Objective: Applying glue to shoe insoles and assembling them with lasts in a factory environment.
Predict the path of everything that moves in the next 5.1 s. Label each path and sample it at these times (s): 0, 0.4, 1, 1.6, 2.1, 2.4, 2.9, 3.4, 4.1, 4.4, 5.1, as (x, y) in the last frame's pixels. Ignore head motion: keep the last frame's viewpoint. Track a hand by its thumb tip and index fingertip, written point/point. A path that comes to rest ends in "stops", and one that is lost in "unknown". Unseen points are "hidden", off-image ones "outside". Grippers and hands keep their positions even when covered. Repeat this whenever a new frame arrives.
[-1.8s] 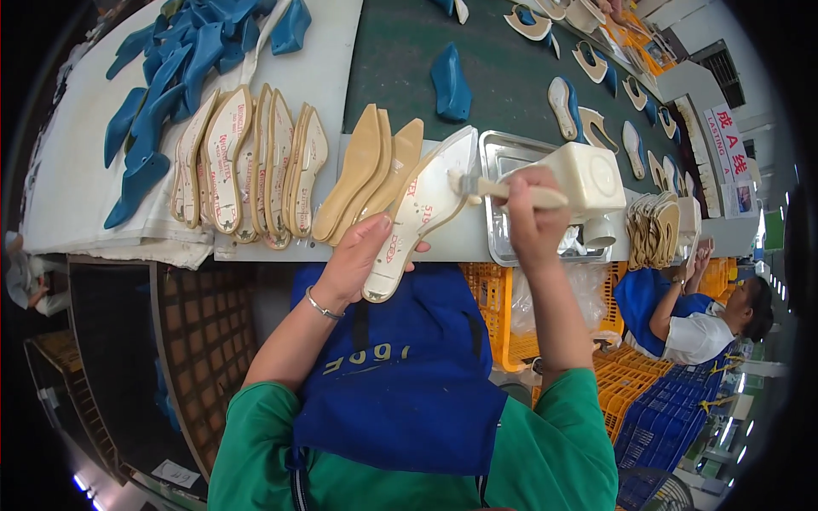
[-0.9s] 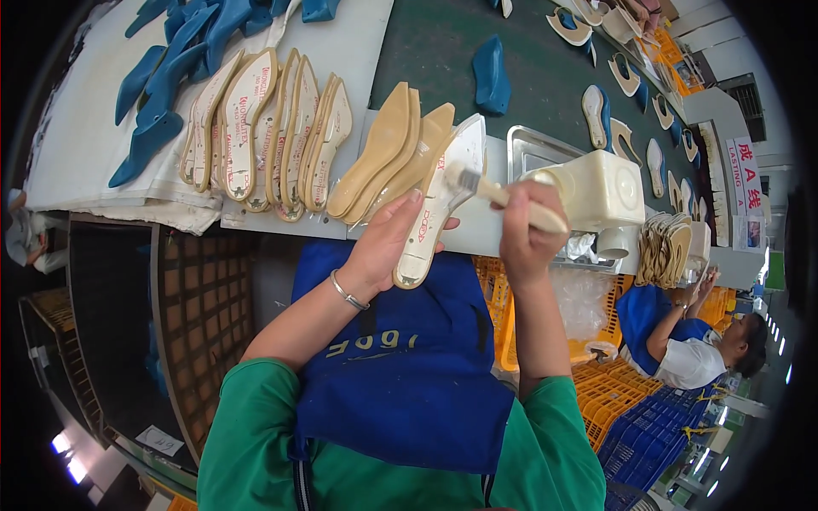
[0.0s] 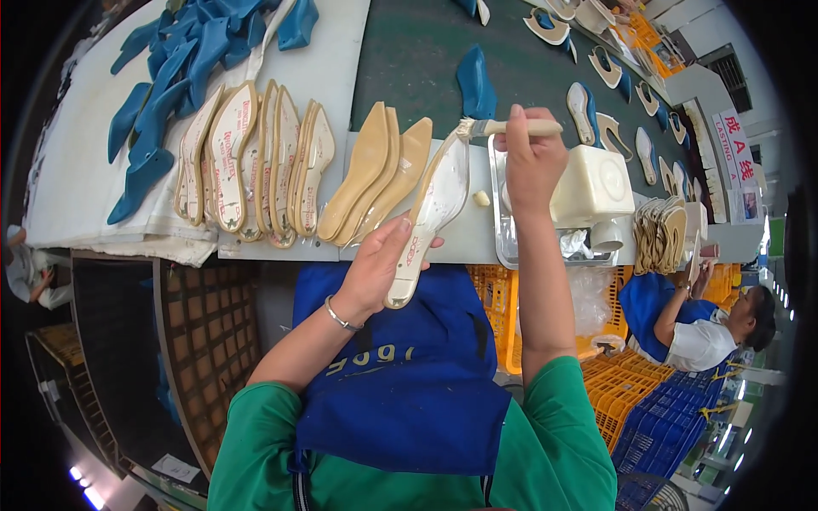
white printed insole: (432, 215) (436, 211) (449, 70) (458, 78) (500, 88) stops
glue brush with pale handle: (507, 128) (526, 121) (561, 205) (567, 202) (555, 221) (536, 230) (526, 231) (554, 239) (524, 271) (521, 273) (538, 254)
left hand: (406, 219)/(432, 215) (404, 216)/(429, 215) (439, 70)/(446, 65) (457, 75)/(450, 82) (536, 183)/(534, 183) (512, 235)/(541, 224) (470, 235)/(487, 225) (429, 198)/(428, 202) (457, 217)/(468, 203) (425, 194)/(423, 188) (450, 229)/(457, 216)
right hand: (511, 110)/(507, 127) (534, 106)/(528, 119) (581, 206)/(572, 207) (588, 211)/(576, 202) (573, 216)/(571, 217) (576, 228)/(558, 230) (568, 239)/(549, 231) (580, 257)/(576, 238) (529, 301)/(549, 280) (531, 305)/(548, 284) (560, 280)/(568, 258)

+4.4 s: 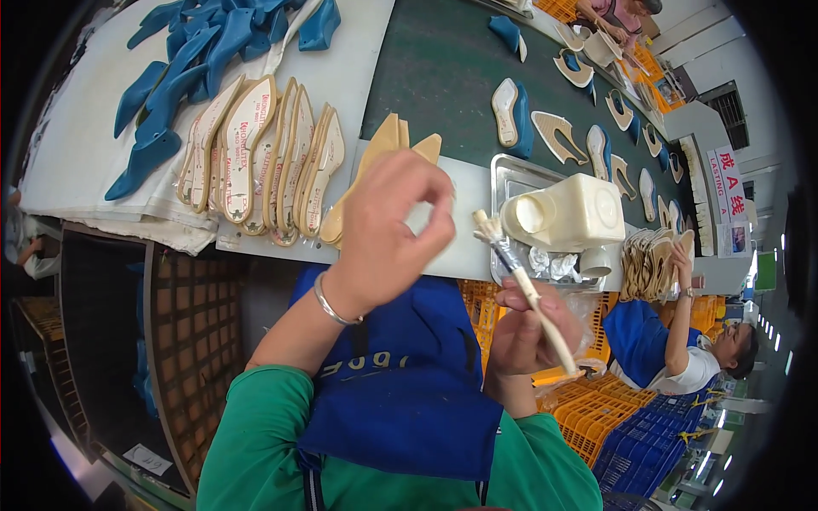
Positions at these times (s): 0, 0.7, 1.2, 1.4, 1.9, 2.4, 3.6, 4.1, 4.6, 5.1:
glue brush with pale handle: (524, 284) (540, 269) (522, 280) (532, 290) (531, 271) (512, 283) (603, 296) (565, 274) (498, 274) (521, 280)
crumpled white tissue: (539, 261) (539, 261) (539, 261) (539, 261) (539, 261) (539, 261) (539, 261) (556, 262) (481, 252) (497, 249)
left hand: (442, 203)/(441, 198) (461, 239)/(469, 227) (460, 234)/(463, 228) (440, 208)/(438, 205) (464, 231)/(469, 221) (462, 229)/(465, 223) (462, 220)/(466, 223) (487, 254)/(486, 255) (478, 255)/(482, 258) (465, 229)/(479, 227)
right hand: (532, 314)/(549, 295) (559, 293)/(567, 273) (521, 307)/(547, 283) (532, 315)/(550, 287) (544, 292)/(560, 276) (498, 299)/(532, 282) (594, 292)/(596, 289) (552, 270)/(559, 256) (483, 261)/(486, 248) (522, 276)/(522, 266)

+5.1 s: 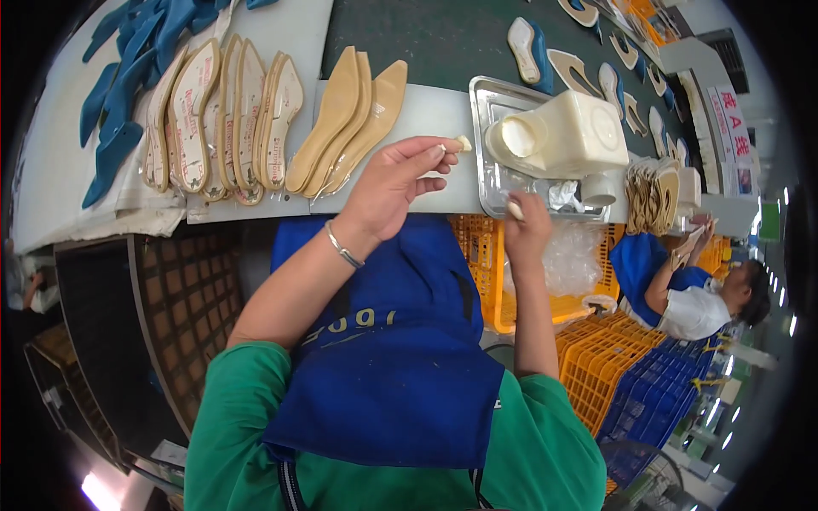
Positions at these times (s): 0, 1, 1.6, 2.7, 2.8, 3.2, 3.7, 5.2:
glue brush with pale handle: (515, 211) (542, 187) (524, 190) (512, 203) (501, 204) (485, 207) (503, 202) (547, 206)
crumpled white tissue: (480, 174) (516, 163) hidden hidden hidden hidden hidden hidden
left hand: (438, 155)/(456, 151) (449, 174)/(475, 155) (424, 152)/(443, 170) (442, 187)/(437, 210) (454, 185)/(456, 186) (449, 203)/(463, 191) (443, 204)/(444, 200) (344, 132)/(343, 133)
right hand: (516, 206)/(515, 194) (511, 172)/(513, 159) (516, 188)/(518, 178) (531, 170)/(518, 190) (524, 169)/(511, 191) (513, 170)/(496, 191) (533, 182)/(509, 189) (584, 188)/(560, 196)

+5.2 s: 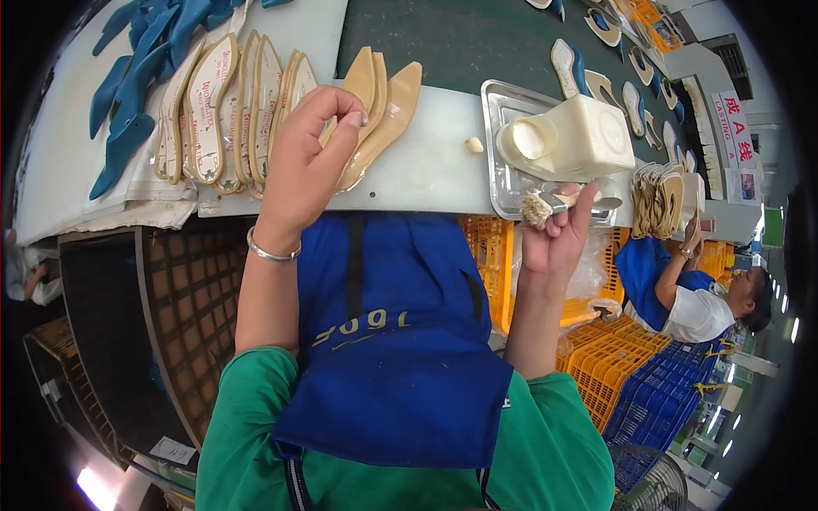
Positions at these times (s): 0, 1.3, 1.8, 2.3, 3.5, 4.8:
glue brush with pale handle: (557, 203) (559, 216) (516, 212) (521, 212) (549, 215) (512, 205)
left hand: (366, 126)/(365, 128) (375, 142)/(376, 143) (468, 208)/(474, 206) (458, 209)/(457, 207) (475, 210)/(471, 202) (490, 213)/(494, 214)
right hand: (593, 186)/(570, 193) (601, 196)/(577, 207) (558, 176)/(530, 199) (557, 179)/(528, 203) (575, 190)/(555, 212) (545, 173)/(529, 190)

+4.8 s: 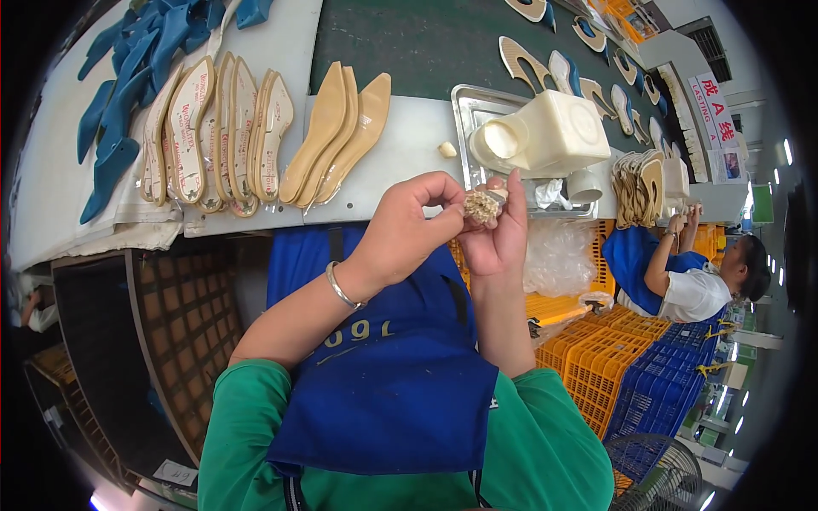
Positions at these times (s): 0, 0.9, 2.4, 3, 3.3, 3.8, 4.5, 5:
glue brush with pale handle: (486, 204) (578, 214) (482, 195) (542, 201) (546, 197) (510, 172) (488, 154) (481, 157)
crumpled white tissue: hidden (524, 199) (463, 185) (504, 185) stops
left hand: (461, 212)/(465, 213) (447, 171)/(453, 172) (459, 195)/(471, 192) (285, 0)/(285, 18) (183, 36)/(177, 29) (196, 26)/(164, 15) (137, 94)/(123, 85) (133, 91)/(119, 76)
right hand: (516, 170)/(501, 188) (599, 200)/(581, 202) (479, 190)/(478, 171) (536, 201)/(539, 181) (524, 182)/(520, 170) (488, 160)/(483, 150) (470, 147)/(464, 136) (459, 145)/(450, 136)

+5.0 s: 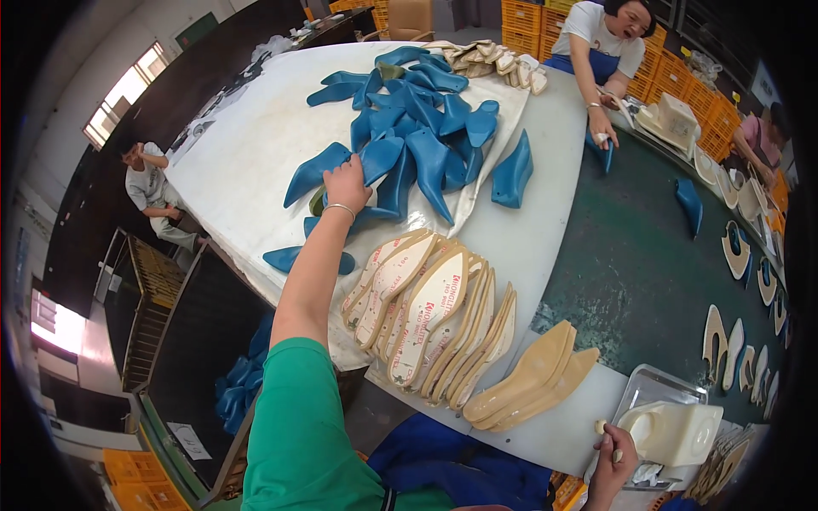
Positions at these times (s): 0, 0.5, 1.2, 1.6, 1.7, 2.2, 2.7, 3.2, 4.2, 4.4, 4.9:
glue brush with pale handle: (616, 454) (621, 476) (610, 467) (608, 480) (610, 490) outside (632, 509) (590, 484) (604, 487) (606, 491) (626, 489)
blue shoe last: (376, 161) (397, 98) (399, 172) (524, 161) (605, 211) (708, 331) stops
blue shoe last: (291, 259) (291, 259) (291, 259) (291, 259) (291, 259) (291, 259) (291, 259) (312, 258) (623, 247) (625, 286) (636, 291)
left hand: (364, 188)/(353, 162) (379, 92)/(392, 107) (400, 183)/(391, 177) (482, 158)/(484, 154) (567, 194)/(567, 191) (676, 326)/(671, 322) (399, 217)/(406, 205) (324, 229)/(296, 258) (619, 280)/(620, 240) (634, 288)/(628, 262) (524, 379)/(524, 351)
right hand: (609, 437)/(608, 426) (616, 461)/(617, 449) (606, 451)/(606, 442) (607, 464)/(610, 452) (610, 472)/(614, 460) (623, 496)/(626, 486) (635, 491)/(628, 472) (612, 475)/(598, 455) (608, 484)/(605, 474) (604, 489)/(607, 481) (625, 486)/(628, 484)

